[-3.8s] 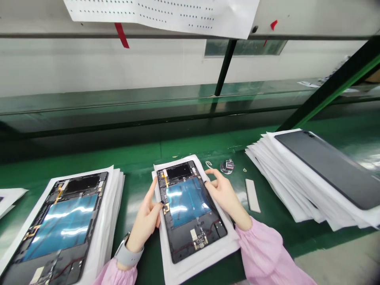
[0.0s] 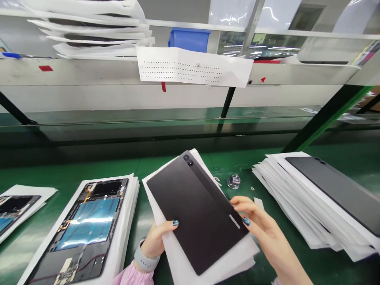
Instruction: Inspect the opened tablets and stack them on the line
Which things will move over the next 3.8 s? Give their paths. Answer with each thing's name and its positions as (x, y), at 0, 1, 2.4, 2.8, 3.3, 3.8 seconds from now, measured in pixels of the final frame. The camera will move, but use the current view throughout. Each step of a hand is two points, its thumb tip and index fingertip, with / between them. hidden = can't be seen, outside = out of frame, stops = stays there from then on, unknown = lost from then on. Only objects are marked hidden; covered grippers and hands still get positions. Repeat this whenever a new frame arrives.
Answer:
dark gray tablet shell on white foam sheet: (195, 209) (218, 227) (196, 216) (191, 212) (196, 214) (202, 225)
left hand: (179, 223)/(176, 231) (179, 217)/(190, 218) (171, 207)/(180, 210) (168, 204)/(175, 204) (168, 206)/(177, 207) (177, 222)/(190, 213)
right hand: (243, 217)/(235, 213) (232, 214)/(230, 217) unknown

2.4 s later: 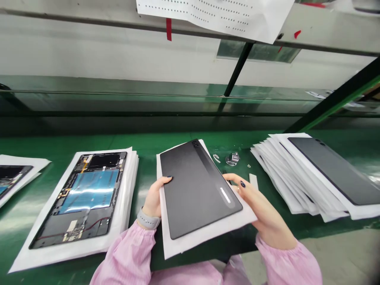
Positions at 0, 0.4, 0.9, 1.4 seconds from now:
dark gray tablet shell on white foam sheet: (196, 187) (193, 183) (197, 185) (205, 194)
left hand: (173, 179)/(182, 181) (169, 176)/(177, 176) (170, 178)/(179, 178) (183, 190)/(194, 183)

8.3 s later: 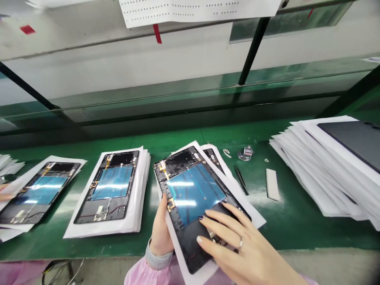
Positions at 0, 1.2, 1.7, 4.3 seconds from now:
dark gray tablet shell on white foam sheet: (197, 203) (200, 212) (215, 221) (214, 224)
left hand: (170, 193)/(189, 190) (169, 199)/(180, 197) (174, 201)/(193, 204) (178, 224)/(180, 205)
right hand: (217, 249)/(199, 240) (242, 217)/(230, 189) (246, 225)/(234, 207) (260, 233)/(248, 214)

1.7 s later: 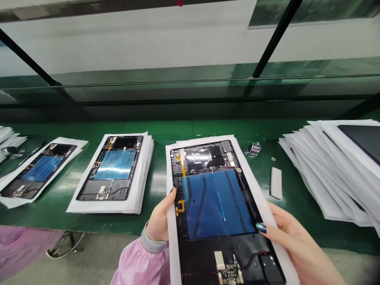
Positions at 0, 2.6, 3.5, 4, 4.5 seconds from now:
dark gray tablet shell on white foam sheet: (218, 212) (218, 214) (220, 174) (216, 177) (210, 181)
left hand: (181, 189)/(201, 194) (183, 212)/(185, 194) (191, 164)/(181, 150) (188, 165)/(180, 153) (188, 163)/(181, 155)
right hand: (255, 220)/(240, 202) (265, 229)/(252, 209) (247, 178)/(236, 170) (253, 168)/(247, 160) (253, 154)/(254, 143)

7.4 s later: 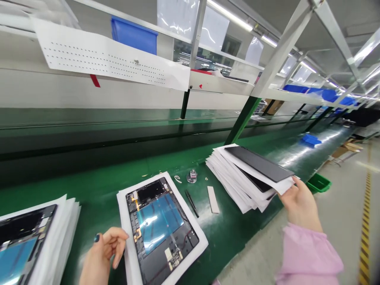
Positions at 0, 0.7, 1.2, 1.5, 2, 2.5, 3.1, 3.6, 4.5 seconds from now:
dark gray tablet shell on white foam sheet: (259, 162) (172, 194) (158, 218) (149, 232) (156, 245) (156, 242) (155, 244) (142, 240) (151, 245)
left hand: (103, 229)/(126, 241) (99, 280)/(146, 261) unknown
right hand: (287, 174)/(287, 178) (198, 203)/(194, 196) unknown

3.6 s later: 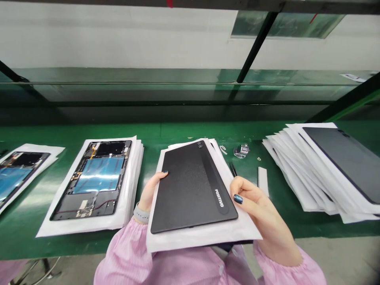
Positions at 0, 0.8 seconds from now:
dark gray tablet shell on white foam sheet: (191, 187) (196, 194)
right hand: (232, 193)/(237, 200) (222, 188)/(212, 181)

